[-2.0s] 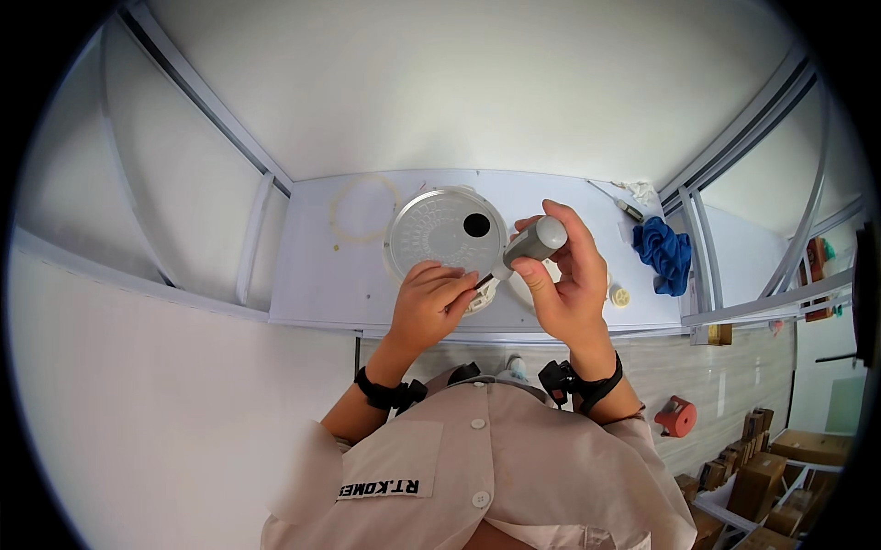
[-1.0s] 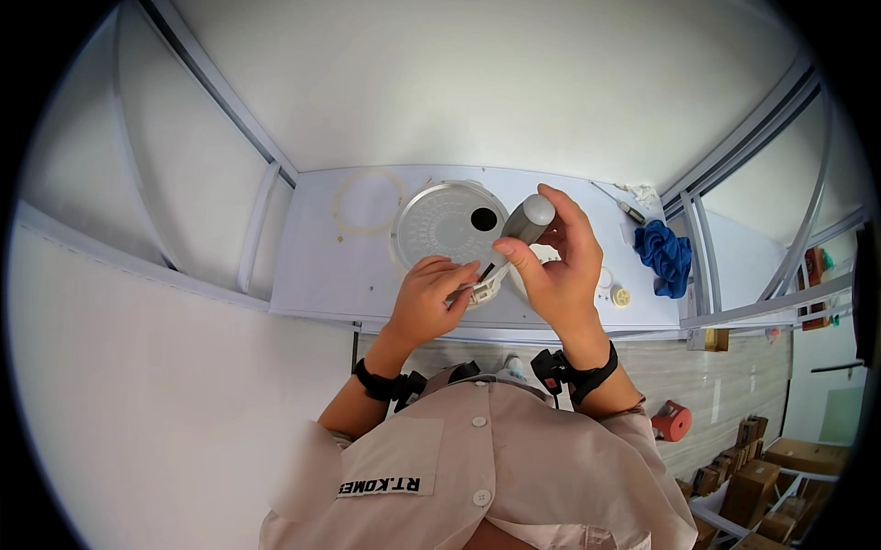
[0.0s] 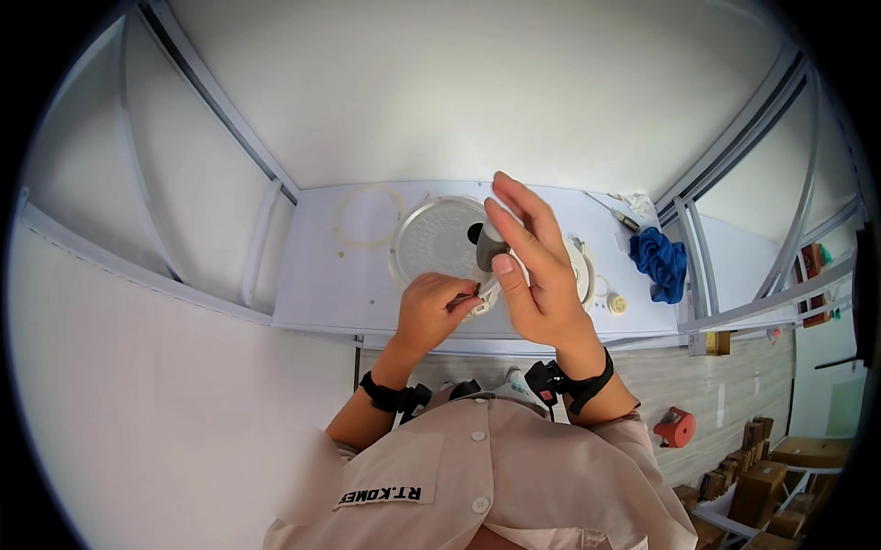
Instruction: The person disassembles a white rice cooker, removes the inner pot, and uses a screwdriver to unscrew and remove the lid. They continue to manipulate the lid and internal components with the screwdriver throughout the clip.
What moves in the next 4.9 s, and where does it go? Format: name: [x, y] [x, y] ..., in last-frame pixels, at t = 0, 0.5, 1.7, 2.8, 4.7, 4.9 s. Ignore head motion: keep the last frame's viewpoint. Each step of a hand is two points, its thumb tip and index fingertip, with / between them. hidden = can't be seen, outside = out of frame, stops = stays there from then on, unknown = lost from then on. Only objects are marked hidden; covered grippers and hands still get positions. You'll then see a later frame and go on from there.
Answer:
right hand: [473, 267]/[478, 215] [477, 279]/[475, 226] [476, 280]/[475, 231] [483, 267]/[488, 226] [490, 278]/[512, 225] [488, 274]/[504, 221]

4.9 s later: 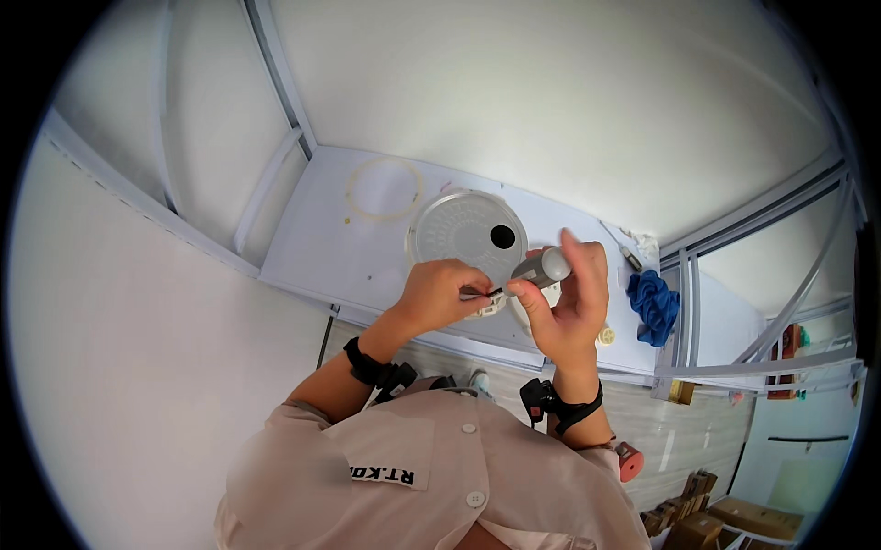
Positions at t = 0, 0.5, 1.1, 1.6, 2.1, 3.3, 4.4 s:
gray-handled screwdriver: [533, 271] [532, 262] [535, 264] [534, 263] [558, 263] [486, 305] [628, 349]
left hand: [485, 300]/[485, 288] [486, 300]/[483, 291] [484, 299]/[484, 290] [488, 300]/[482, 291] [486, 296]/[485, 289] [442, 287]/[447, 281] [537, 305]/[538, 289]
right hand: [516, 283]/[551, 237] [507, 280]/[545, 230] [502, 269]/[556, 233] [500, 254]/[561, 226] [540, 248]/[599, 213] [470, 307]/[476, 289] [611, 347]/[616, 330]

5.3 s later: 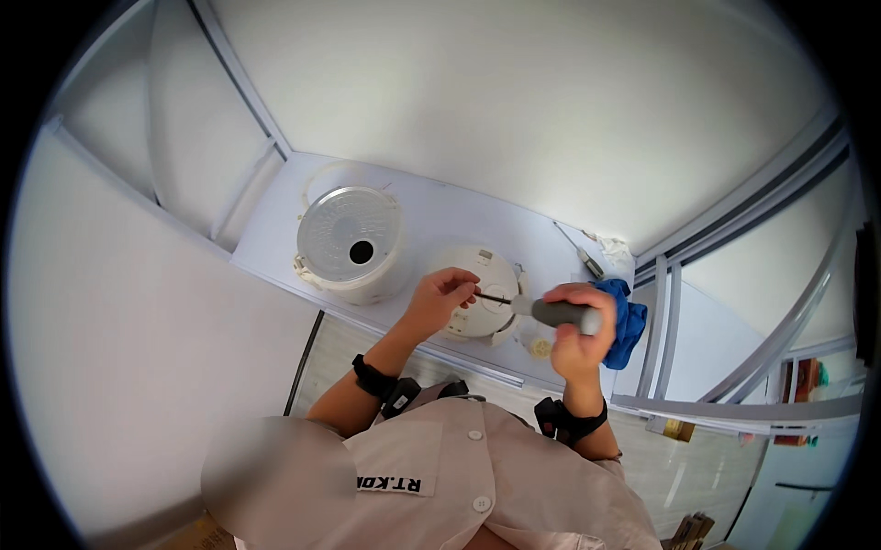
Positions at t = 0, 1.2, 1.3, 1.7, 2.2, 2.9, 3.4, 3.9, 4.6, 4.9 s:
gray-handled screwdriver: [548, 311] [562, 307] [555, 302] [487, 275] [378, 262] [323, 254] [305, 238] [312, 237] [310, 246] [308, 250]
small screw: [475, 293] [455, 291] [447, 292] [392, 288] hidden hidden hidden hidden hidden hidden
left hand: [470, 286]/[475, 282] [446, 292]/[454, 287] [439, 294]/[447, 289] [381, 291]/[390, 282] [363, 285]/[360, 279] [351, 286]/[348, 280] stops
right hand: [553, 329]/[569, 294] [611, 336]/[608, 283] [604, 329]/[603, 273] [525, 294]/[561, 228] [397, 281]/[415, 221] [321, 269]/[322, 224] [299, 257]/[300, 205] [302, 261]/[311, 205] [313, 253]/[300, 220] [304, 269]/[301, 224]

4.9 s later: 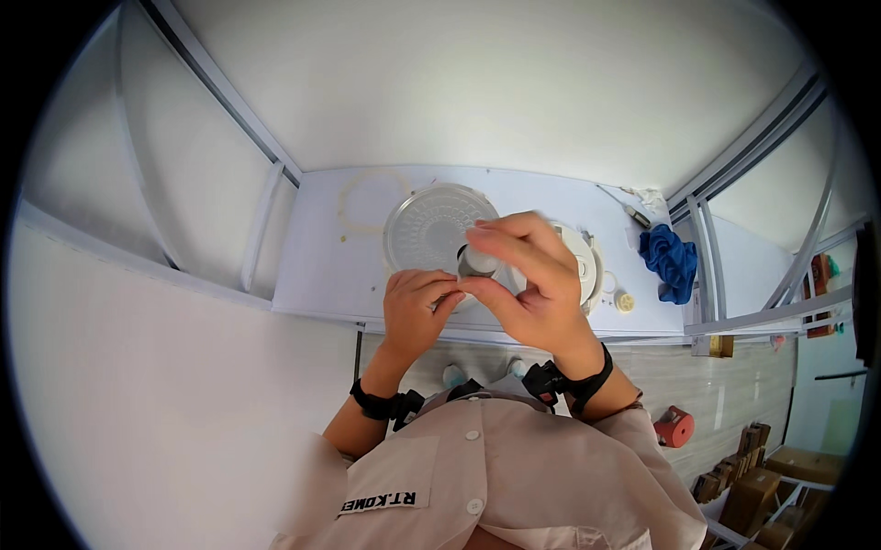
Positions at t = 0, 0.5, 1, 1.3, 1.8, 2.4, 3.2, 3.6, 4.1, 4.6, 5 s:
gray-handled screwdriver: [476, 263] [477, 271] [475, 258] [467, 247] [468, 259] [464, 259] [466, 256] [471, 246] [500, 210] [511, 267] [502, 280]
left hand: [458, 295]/[453, 290] [459, 295]/[454, 288] [460, 297]/[456, 288] [458, 299]/[457, 289] [459, 294]/[457, 286] [460, 293]/[458, 287] [459, 293]/[457, 286] [461, 290]/[455, 284] [461, 292]/[458, 287] [446, 293]/[445, 292] [439, 294]/[437, 292]
right hand: [467, 287]/[465, 235] [468, 287]/[464, 244] [457, 285]/[448, 242] [458, 269]/[449, 223] [459, 280]/[454, 223] [453, 278]/[443, 237] [444, 267]/[454, 224] [445, 259]/[468, 197] [477, 221]/[491, 159] [507, 274]/[492, 252] [487, 291]/[490, 273]

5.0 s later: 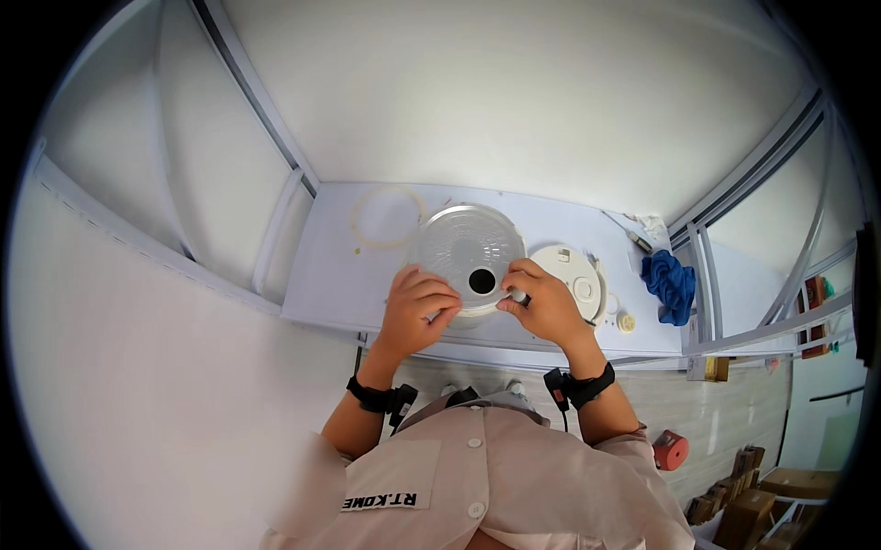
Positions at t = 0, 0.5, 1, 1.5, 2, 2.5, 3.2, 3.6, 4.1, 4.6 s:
gray-handled screwdriver: [518, 296] [507, 304] [603, 299] [680, 304] [679, 302] [696, 288] [688, 294] [678, 281] [648, 267] [604, 257]
small screw: hidden hidden hidden hidden hidden hidden [578, 276] [563, 273] [523, 281] hidden
left hand: [457, 306]/[456, 304] [437, 294]/[435, 281] [532, 335]/[540, 312] [561, 296]/[560, 280] [551, 286]/[548, 285] [588, 275]/[591, 276] [567, 277]/[575, 273] [554, 276]/[560, 270] [515, 284]/[520, 276] [505, 298]/[506, 294]
right hand: [502, 306]/[506, 288] [489, 305]/[488, 285] [582, 303]/[585, 269] [666, 304]/[672, 291] [662, 319]/[666, 296] [711, 318]/[706, 275] [709, 342]/[703, 287] [706, 318]/[696, 269] [687, 282]/[670, 236] [621, 261]/[629, 213]

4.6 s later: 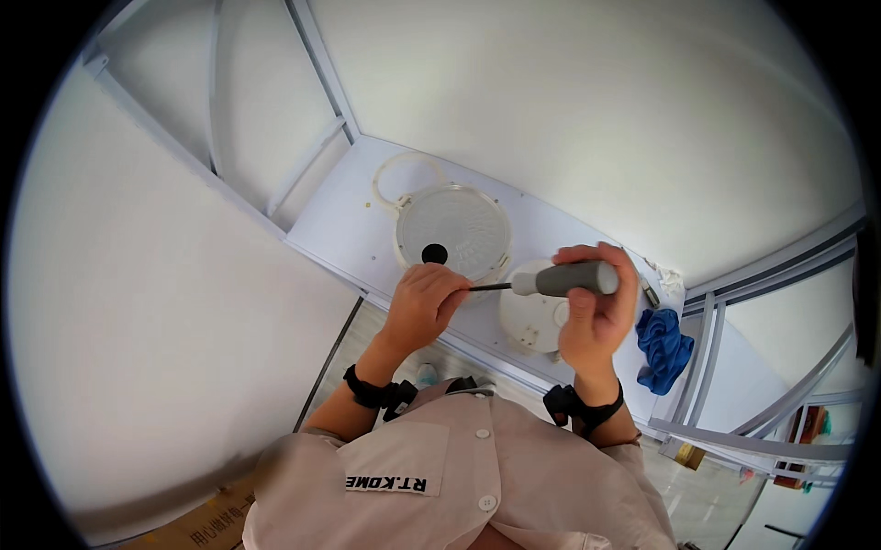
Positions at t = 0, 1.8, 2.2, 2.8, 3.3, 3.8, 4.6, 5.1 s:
gray-handled screwdriver: [548, 280] [428, 255] [436, 254] [428, 260] [423, 265] [435, 260] [421, 269] [425, 268]
left hand: [462, 291]/[463, 287] [444, 289]/[442, 280] stops
right hand: [565, 291]/[596, 244] [419, 268]/[430, 209] [419, 272]/[444, 210] [423, 277]/[433, 230] [416, 281]/[422, 235] [425, 275]/[428, 228] [409, 281]/[416, 239] [407, 290]/[419, 246]

